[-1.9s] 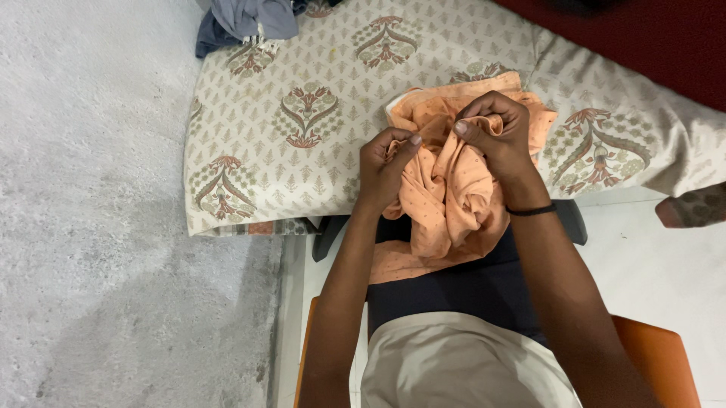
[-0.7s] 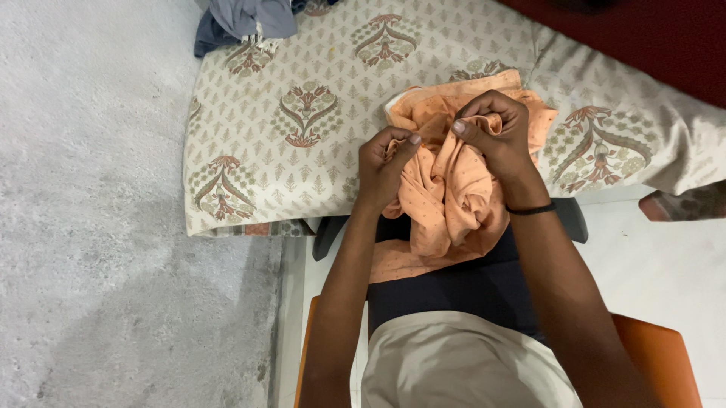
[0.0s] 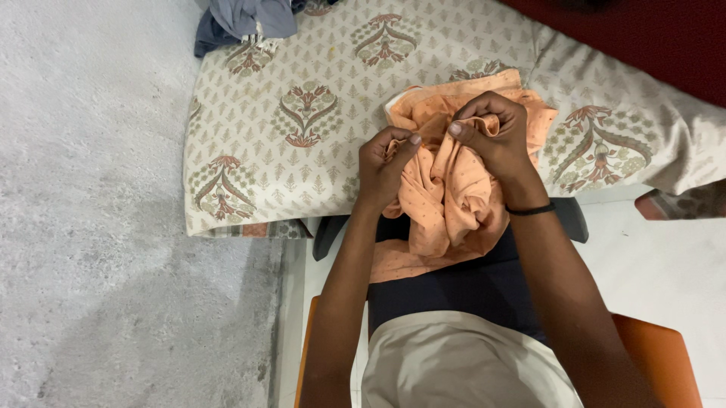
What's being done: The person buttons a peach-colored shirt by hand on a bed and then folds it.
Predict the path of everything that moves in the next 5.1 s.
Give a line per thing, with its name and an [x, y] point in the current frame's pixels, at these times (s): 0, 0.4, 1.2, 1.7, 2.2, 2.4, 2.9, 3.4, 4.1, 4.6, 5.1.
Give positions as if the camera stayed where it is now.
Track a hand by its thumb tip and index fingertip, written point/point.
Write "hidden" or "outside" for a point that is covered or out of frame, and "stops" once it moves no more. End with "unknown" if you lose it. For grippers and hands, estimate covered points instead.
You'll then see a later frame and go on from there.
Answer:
left hand: [417, 139]/[419, 141] [417, 139]/[419, 141] [418, 139]/[419, 142] [400, 131]/[407, 138] [393, 131]/[403, 129] [378, 131]/[390, 129] [385, 137]/[388, 146] [421, 212]/[411, 157] [345, 138]/[344, 106] [439, 160]/[425, 148] [413, 146]/[409, 141]
right hand: [452, 124]/[461, 120] [452, 125]/[461, 120] [452, 125]/[462, 122] [446, 129]/[465, 125] [445, 145]/[472, 148] [452, 147]/[480, 139] [485, 110]/[507, 117] [486, 112]/[497, 90] [487, 116]/[497, 88] [476, 104]/[476, 92] [431, 149]/[431, 137]

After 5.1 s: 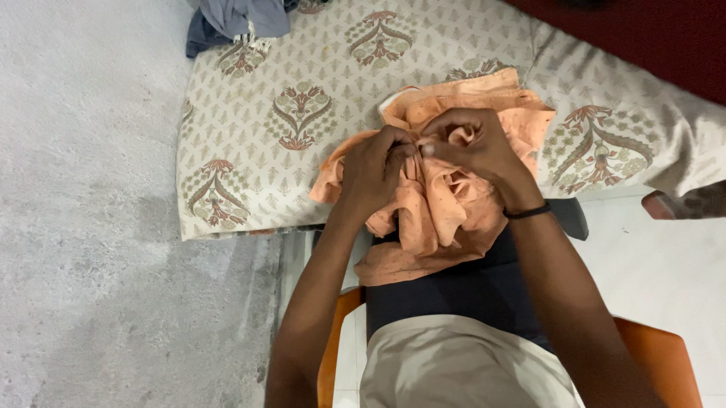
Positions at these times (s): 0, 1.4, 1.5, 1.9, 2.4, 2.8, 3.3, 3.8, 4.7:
left hand: [411, 145]/[406, 140] [415, 141]/[411, 145] [416, 142]/[412, 145] [421, 154]/[420, 153] [418, 156]/[420, 153] [421, 153]/[425, 149] [427, 164]/[424, 137] [423, 165]/[419, 148] [420, 163]/[417, 150]
right hand: [429, 148]/[430, 135] [425, 154]/[415, 143] [423, 155]/[416, 143] [429, 159]/[424, 150] [431, 157]/[428, 149] [435, 145]/[435, 139] [432, 142]/[431, 138] [432, 156]/[432, 151] [425, 160]/[427, 149]

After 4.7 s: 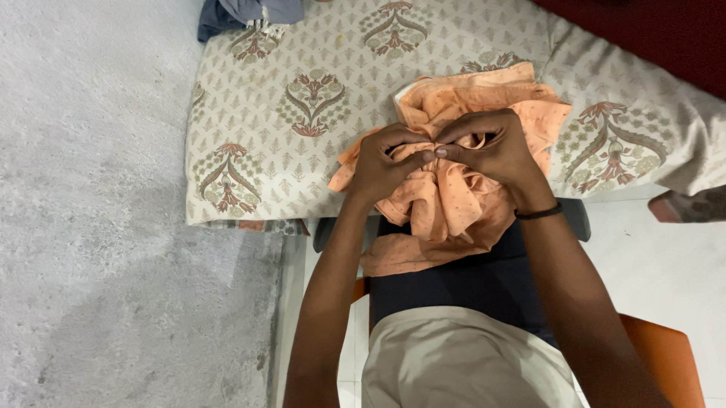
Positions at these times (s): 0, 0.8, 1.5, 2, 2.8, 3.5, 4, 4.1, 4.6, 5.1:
peach-colored shirt: [449, 177] [449, 176] [450, 178] [449, 179] [452, 170] [449, 171] [449, 171] [448, 172] [440, 170] [436, 189]
left hand: [433, 156]/[429, 143] [427, 147]/[429, 140] [419, 138]/[425, 134] [420, 139]/[424, 136] [386, 121]/[390, 116] [361, 121]/[370, 120] [423, 153]/[422, 157] [430, 167]/[427, 162] [397, 212]/[401, 186] [411, 131]/[395, 144]
right hand: [438, 153]/[441, 142] [435, 153]/[438, 144] [446, 161]/[433, 153] [434, 156]/[437, 148] [489, 102]/[491, 110] [536, 82]/[527, 96] [459, 127]/[465, 125] [456, 134]/[462, 132] [452, 193]/[459, 184] [453, 179]/[444, 167]

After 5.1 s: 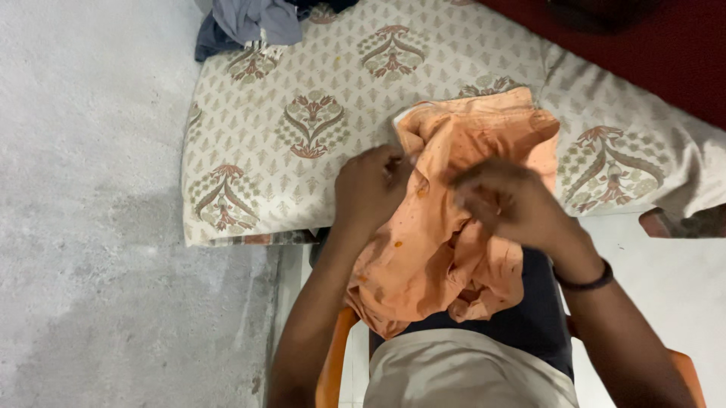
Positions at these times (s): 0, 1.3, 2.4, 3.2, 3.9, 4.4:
peach-colored shirt: [442, 215] [453, 223] [457, 249] [451, 283] [449, 267] [427, 163]
left hand: [417, 157]/[400, 169] [391, 152]/[384, 128] [434, 201]/[418, 186] [397, 205]/[401, 186] [410, 157]/[420, 152] [398, 78]/outside
right hand: [460, 206]/[452, 194] [487, 146]/[492, 128] [490, 174]/[512, 167] [468, 257]/[471, 232] [509, 199]/[488, 119] [439, 245]/[413, 202]

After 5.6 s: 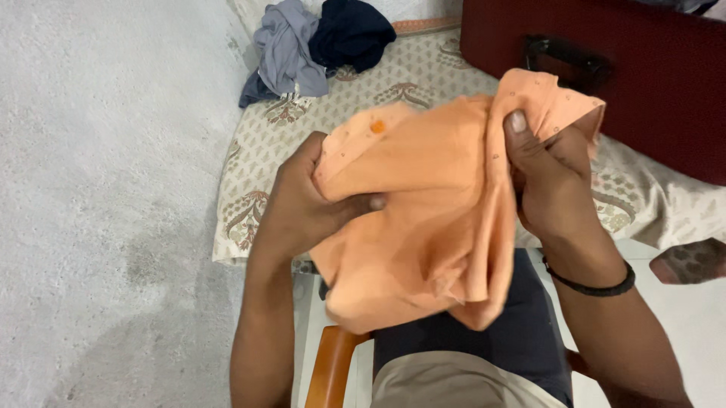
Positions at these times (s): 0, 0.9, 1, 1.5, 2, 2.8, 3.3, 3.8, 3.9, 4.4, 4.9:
peach-colored shirt: [442, 204] [403, 196] [404, 193] [406, 218] [439, 188] [371, 198] [405, 213] [404, 157] [384, 138] [348, 92] [325, 28]
left hand: [382, 203]/[363, 156] [346, 161]/[337, 116] [353, 162]/[338, 115] [414, 166]/[352, 104] [400, 210]/[365, 144] [351, 151]/[353, 134] [386, 181]/[386, 155] [377, 189]/[312, 134] [377, 178]/[332, 123] [353, 117]/[341, 113] [338, 49]/[309, 64]
right hand: [518, 116]/[491, 122] [459, 260]/[436, 240] [498, 261]/[461, 244] [400, 277]/[407, 154] [482, 166]/[467, 132] [427, 227]/[441, 157] [369, 234]/[383, 162] [371, 171]/[375, 145] [374, 160]/[375, 141] [358, 119]/[372, 88] [344, 86]/[337, 48]

